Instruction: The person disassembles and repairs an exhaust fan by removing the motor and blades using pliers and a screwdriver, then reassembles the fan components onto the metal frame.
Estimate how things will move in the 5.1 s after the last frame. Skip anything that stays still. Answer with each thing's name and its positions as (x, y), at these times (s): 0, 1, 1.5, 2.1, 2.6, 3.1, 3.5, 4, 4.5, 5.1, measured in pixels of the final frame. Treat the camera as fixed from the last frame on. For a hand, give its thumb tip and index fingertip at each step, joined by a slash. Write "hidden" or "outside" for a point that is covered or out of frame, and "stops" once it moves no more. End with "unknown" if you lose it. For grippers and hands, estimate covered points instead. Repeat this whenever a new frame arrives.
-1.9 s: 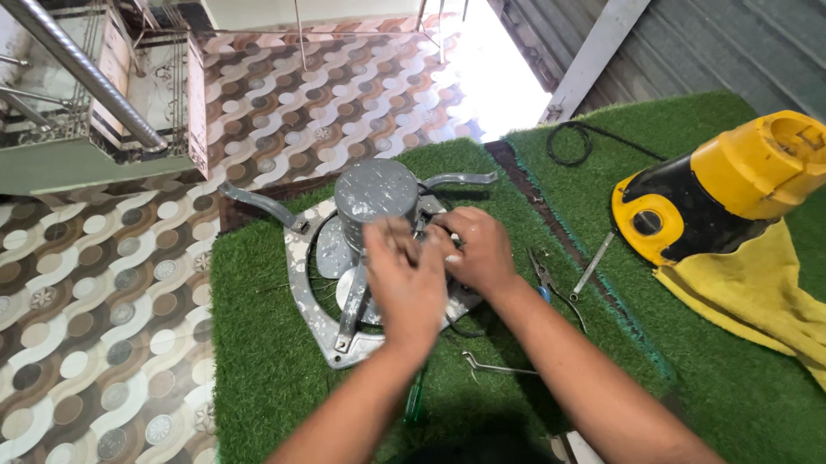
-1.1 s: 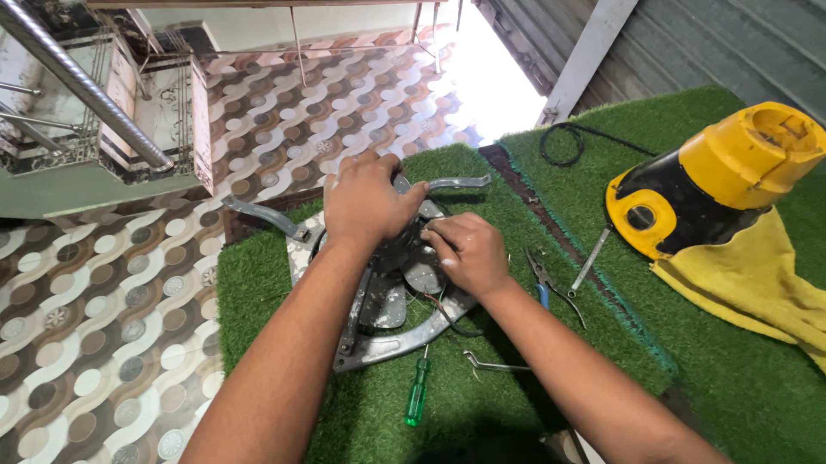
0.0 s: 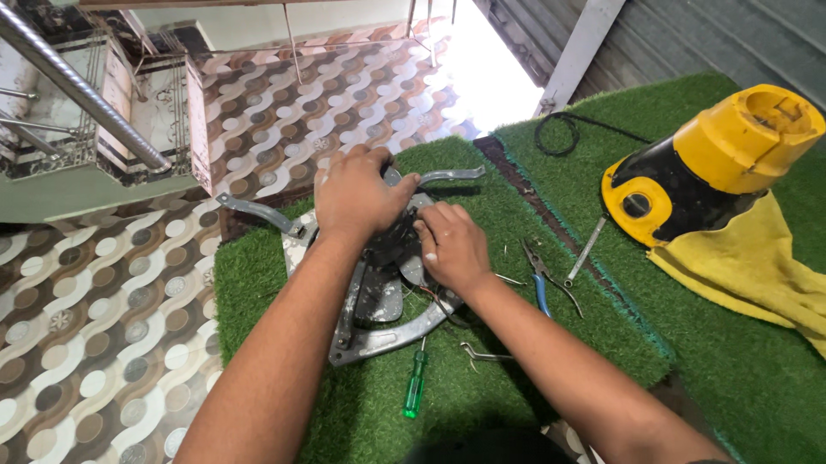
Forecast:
silver offset ring spanner: (493, 357) (497, 379) (496, 363) (438, 288) (439, 284) (432, 299) (441, 289) (455, 206) (443, 200) (451, 185)
left hand: (416, 181)/(388, 164) (415, 183)/(385, 165) (418, 182)/(389, 162) (411, 207)/(418, 201) (407, 210)/(421, 213) (409, 216)/(418, 219) (409, 215)/(415, 215) (408, 214)/(415, 213) (410, 210)/(415, 199) (408, 216)/(416, 201)
right hand: (420, 226)/(422, 219) (507, 394)/(506, 377) (493, 381)/(495, 370) (443, 245)/(432, 258) (442, 245)/(432, 261) (433, 251)/(420, 263) (443, 308)/(436, 280) (449, 224)/(437, 199) (448, 191)/(435, 193) (455, 177)/(447, 179)

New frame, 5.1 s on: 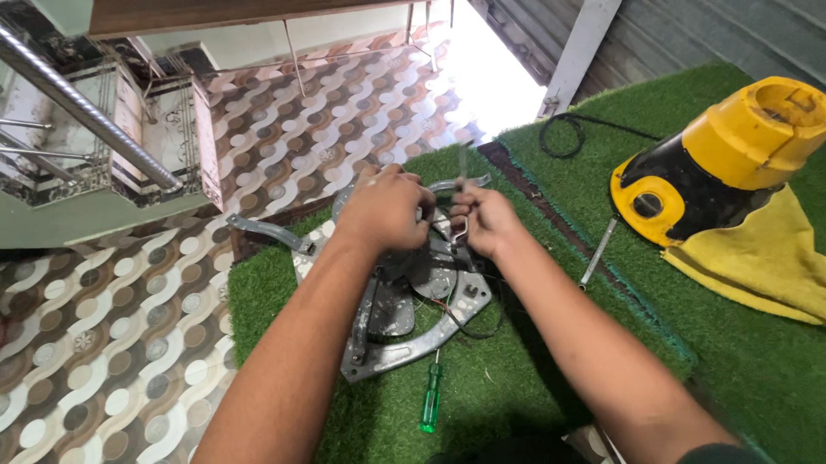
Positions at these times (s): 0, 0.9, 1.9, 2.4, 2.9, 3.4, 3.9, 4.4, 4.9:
silver offset ring spanner: (463, 193) (517, 258) (466, 284) (454, 290) (454, 294) (451, 285) (459, 300) (449, 298) (455, 305)
left hand: (421, 228)/(429, 212) (436, 221)/(432, 232) (419, 219)/(428, 214) (422, 228)/(438, 224) (420, 234)/(430, 228) stops
right hand: (467, 185)/(459, 187) (533, 264)/(505, 237) (467, 264)/(446, 266) (457, 267)/(442, 271) (457, 287)/(438, 279) (453, 318)/(455, 279) (464, 325)/(457, 282) (451, 325)/(452, 280) (471, 328)/(460, 277)

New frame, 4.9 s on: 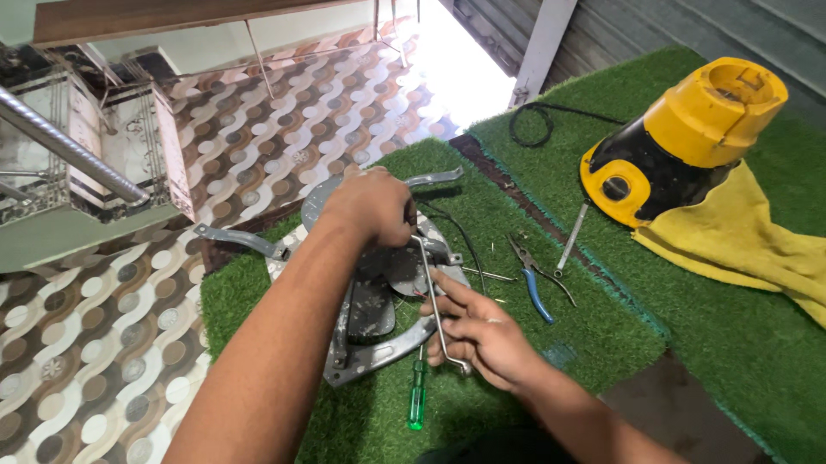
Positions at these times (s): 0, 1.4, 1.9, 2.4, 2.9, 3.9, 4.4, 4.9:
silver offset ring spanner: (434, 303) (441, 193) (502, 249) (501, 255) (499, 263) stops
left hand: (399, 233)/(404, 224) (405, 221)/(403, 204) (407, 216)/(402, 224) (405, 217)/(404, 224) (396, 225)/(397, 222) (387, 242)/(388, 223) (388, 235)/(388, 222) (437, 258)/(430, 259)
right hand: (449, 324)/(436, 275) (444, 190)/(434, 185) (505, 258)/(503, 244) (461, 266)/(453, 249) (456, 275)/(453, 272) (461, 292)/(454, 275) (457, 295)/(456, 274) (453, 293)/(453, 276)

